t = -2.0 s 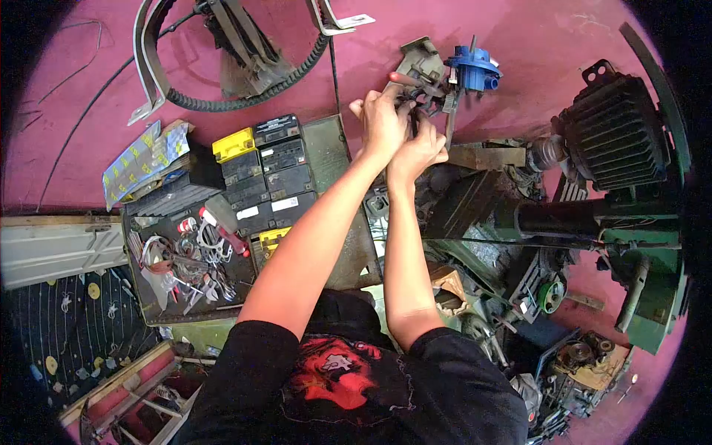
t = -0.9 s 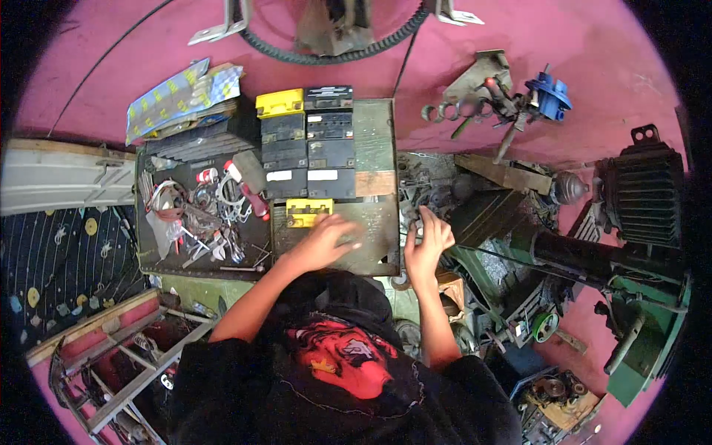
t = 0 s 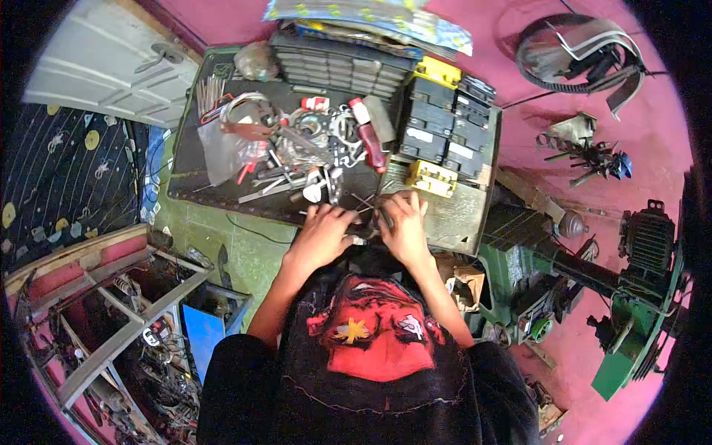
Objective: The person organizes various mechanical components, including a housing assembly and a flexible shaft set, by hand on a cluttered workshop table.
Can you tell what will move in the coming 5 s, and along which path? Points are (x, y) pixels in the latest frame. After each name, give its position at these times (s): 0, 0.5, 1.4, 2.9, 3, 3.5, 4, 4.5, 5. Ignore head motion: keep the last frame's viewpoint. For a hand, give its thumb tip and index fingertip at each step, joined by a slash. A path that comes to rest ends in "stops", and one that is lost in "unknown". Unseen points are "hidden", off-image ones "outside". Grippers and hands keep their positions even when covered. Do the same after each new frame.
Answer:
metal T-handle puller tool: (335, 185) (335, 185) (294, 180) (289, 200) (298, 203) (362, 234) (432, 241) (522, 204) (571, 163)
left hand: (354, 240)/(353, 215) (273, 222)/(271, 203) (263, 167)/(273, 154) (269, 191)/(273, 183) (278, 195)/(283, 186) (351, 226)/(360, 219) (427, 249)/(434, 231) (521, 205)/(523, 191) (570, 166)/(576, 155)
right hand: (379, 218)/(379, 205) (332, 220)/(333, 207) (295, 189)/(295, 181) (300, 220)/(298, 207) (309, 224)/(307, 211) (366, 252)/(371, 241) (427, 252)/(436, 248) (520, 215)/(528, 211) (567, 172)/(573, 168)

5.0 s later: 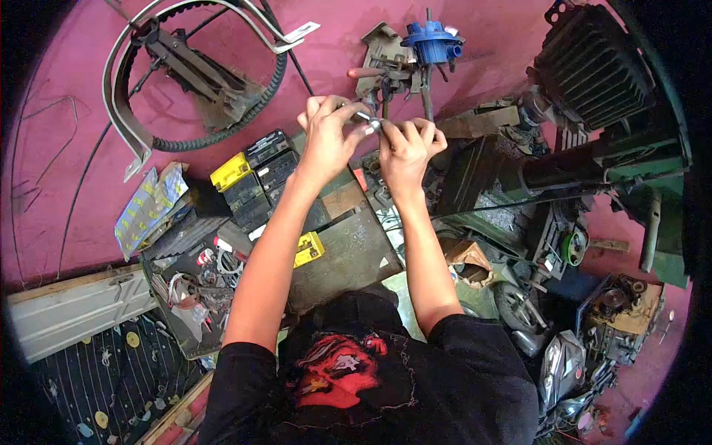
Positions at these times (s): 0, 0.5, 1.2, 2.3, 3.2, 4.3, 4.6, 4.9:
metal T-handle puller tool: (374, 122) (374, 103) (371, 97) (366, 107) hidden hidden hidden hidden
left hand: (368, 131)/(364, 112) (365, 115)/(364, 94) (367, 117)/(352, 87) (304, 333)/(296, 317) (250, 366)/(241, 356) (191, 331)/(186, 324) (179, 312)/(174, 304) (175, 313)/(172, 309)
right hand: (383, 135)/(382, 123) (385, 116)/(386, 107) (390, 125)/(397, 109) (312, 325)/(309, 320) (280, 341)/(276, 336) (207, 320)/(203, 314) (191, 306)/(187, 300) (184, 311)/(181, 305)

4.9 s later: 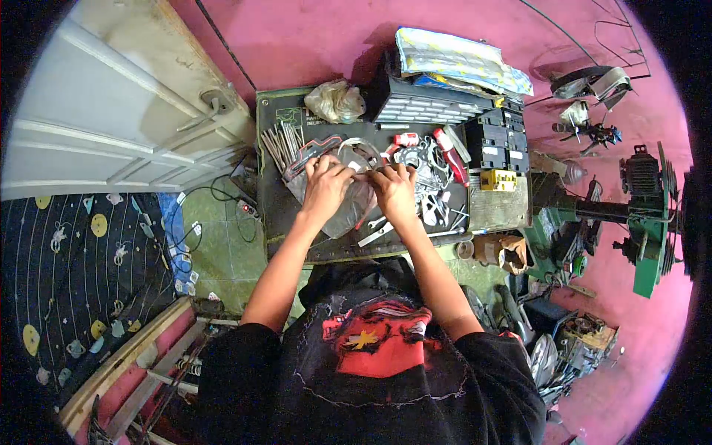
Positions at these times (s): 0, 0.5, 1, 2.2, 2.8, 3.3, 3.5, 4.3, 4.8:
wide reddish sanding belt with printed backing: (359, 161) (360, 159) (344, 155) (355, 87) (346, 95) (351, 81) (352, 76) (323, 91) (321, 70)
reddish sanding belt loop: hidden hidden (357, 172) (357, 172) (357, 172) (357, 172) (357, 172) (357, 172) (343, 166)
left hand: (349, 183)/(353, 174) (358, 177)/(362, 163) (332, 152)/(339, 133) (349, 84)/(353, 68) (345, 84)/(349, 65) (352, 77)/(355, 59) (351, 79)/(356, 58) (317, 63)/(321, 46) (311, 42)/(307, 31)
right hand: (377, 184)/(372, 175) (391, 176)/(387, 163) (381, 180)/(377, 172) (382, 105)/(380, 83) (371, 91)/(371, 67) (377, 89)/(378, 64) (380, 81)/(380, 54) (387, 114)/(388, 94) (362, 178)/(357, 173)

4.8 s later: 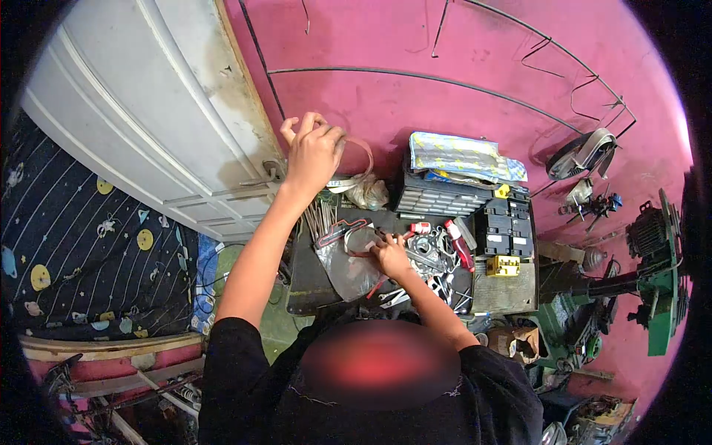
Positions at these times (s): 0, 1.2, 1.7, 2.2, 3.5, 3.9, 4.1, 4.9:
wide reddish sanding belt with printed backing: (349, 162) (372, 153) (377, 164) (362, 155) (363, 147) (371, 148) (371, 150) (348, 158)
reddish sanding belt loop: (363, 241) (379, 183) (377, 175) (364, 161) (366, 152) (370, 153) (370, 155) (347, 163)
narrow reddish sanding belt loop: hidden (353, 255) (353, 255) (353, 255) (367, 213) (385, 177) (392, 177) (345, 174)
left hand: (342, 143)/(340, 135) (378, 129)/(374, 121) (387, 144)/(390, 129) (351, 116)/(355, 107) (358, 111)/(360, 103) (381, 121)/(378, 110) (380, 124)/(381, 111) (337, 116)/(341, 105)
right hand: (378, 255)/(374, 250) (401, 168)/(397, 157) (400, 144)/(405, 136) (392, 178)/(396, 170) (383, 180)/(381, 163) (394, 130)/(399, 124) (393, 128)/(399, 124) (390, 152)/(391, 141)

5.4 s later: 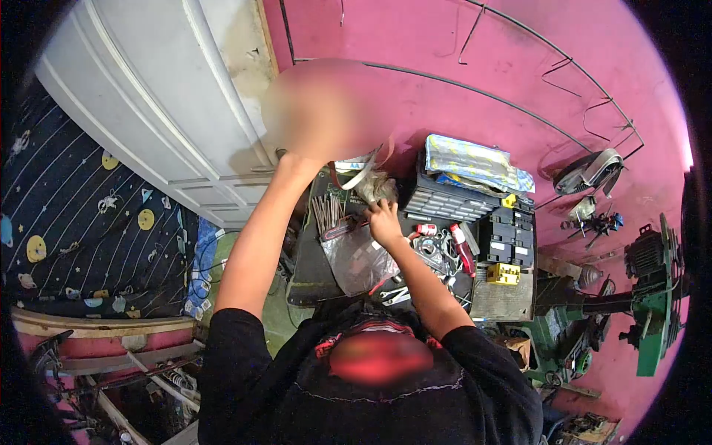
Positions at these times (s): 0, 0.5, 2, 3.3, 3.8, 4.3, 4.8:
wide reddish sanding belt with printed backing: (363, 154) (354, 149) (385, 164) (351, 72) (349, 59) (348, 66) (339, 75)
reddish sanding belt loop: (363, 157) (354, 152) (386, 166) (350, 72) (347, 58) (347, 64) (340, 73)
narrow reddish sanding belt loop: (356, 165) (348, 159) (387, 170) (349, 76) (347, 61) (346, 68) (339, 77)
small dark curled sanding strip: hidden hidden hidden (363, 59) (353, 47) (350, 62) (349, 62)
left hand: (352, 113)/(354, 104) (345, 110)/(346, 102) (394, 147)/(397, 130) (309, 34)/(310, 24) (313, 25)/(312, 19) (323, 42)/(318, 32) (318, 123)/(302, 103)
right hand: (371, 220)/(368, 214) (366, 226)/(365, 224) (405, 144)/(412, 136) (392, 44)/(379, 31) (384, 34)/(371, 21) (370, 48)/(365, 27) (388, 150)/(394, 119)

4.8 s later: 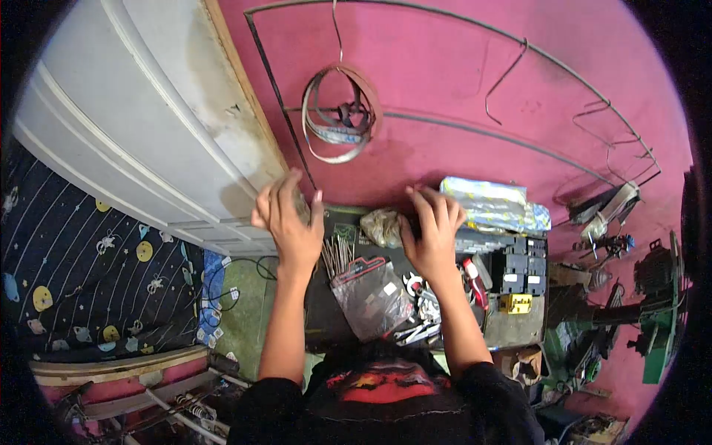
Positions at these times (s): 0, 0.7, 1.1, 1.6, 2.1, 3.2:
clear flexible shaft set bag with black header: (372, 298) (372, 298) (370, 299) (369, 300) (360, 284) (339, 126)
left hand: (321, 195)/(299, 174) (339, 320)/(333, 310) (334, 294)/(327, 289) (330, 292)/(327, 289) (309, 290)/(305, 284) (259, 123)/(252, 108)
right hand: (403, 221)/(411, 189) (417, 323)/(419, 311) (393, 271)/(395, 261) (394, 267)/(398, 261) (411, 281)/(413, 274) (433, 107)/(432, 93)

